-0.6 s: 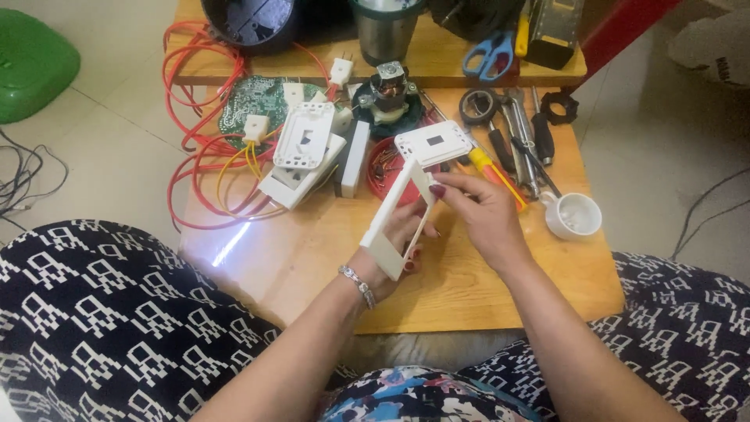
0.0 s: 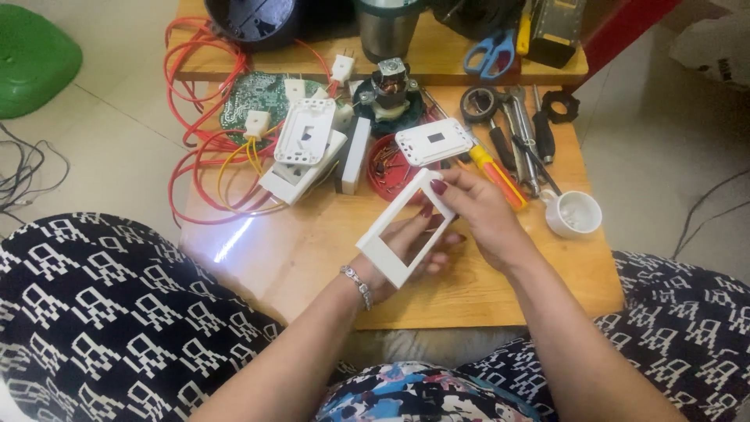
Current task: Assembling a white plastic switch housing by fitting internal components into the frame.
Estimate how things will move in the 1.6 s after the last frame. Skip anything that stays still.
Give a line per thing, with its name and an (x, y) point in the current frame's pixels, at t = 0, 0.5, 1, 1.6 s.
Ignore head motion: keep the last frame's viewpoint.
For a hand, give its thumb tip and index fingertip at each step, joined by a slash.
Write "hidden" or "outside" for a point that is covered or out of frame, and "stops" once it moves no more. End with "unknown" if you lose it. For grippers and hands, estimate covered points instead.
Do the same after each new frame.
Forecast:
white plastic switch frame: (407, 229) (424, 234) (414, 228) (331, 92)
small white tissue wad: (434, 179) (419, 190) (433, 170) (447, 174)
left hand: (432, 205)/(447, 220) (426, 204)/(432, 187) (390, 185)/(401, 179) (330, 105)/(316, 83)
right hand: (435, 186)/(427, 180) (431, 193)/(422, 176) (433, 179)/(432, 162) (455, 176)/(448, 166)

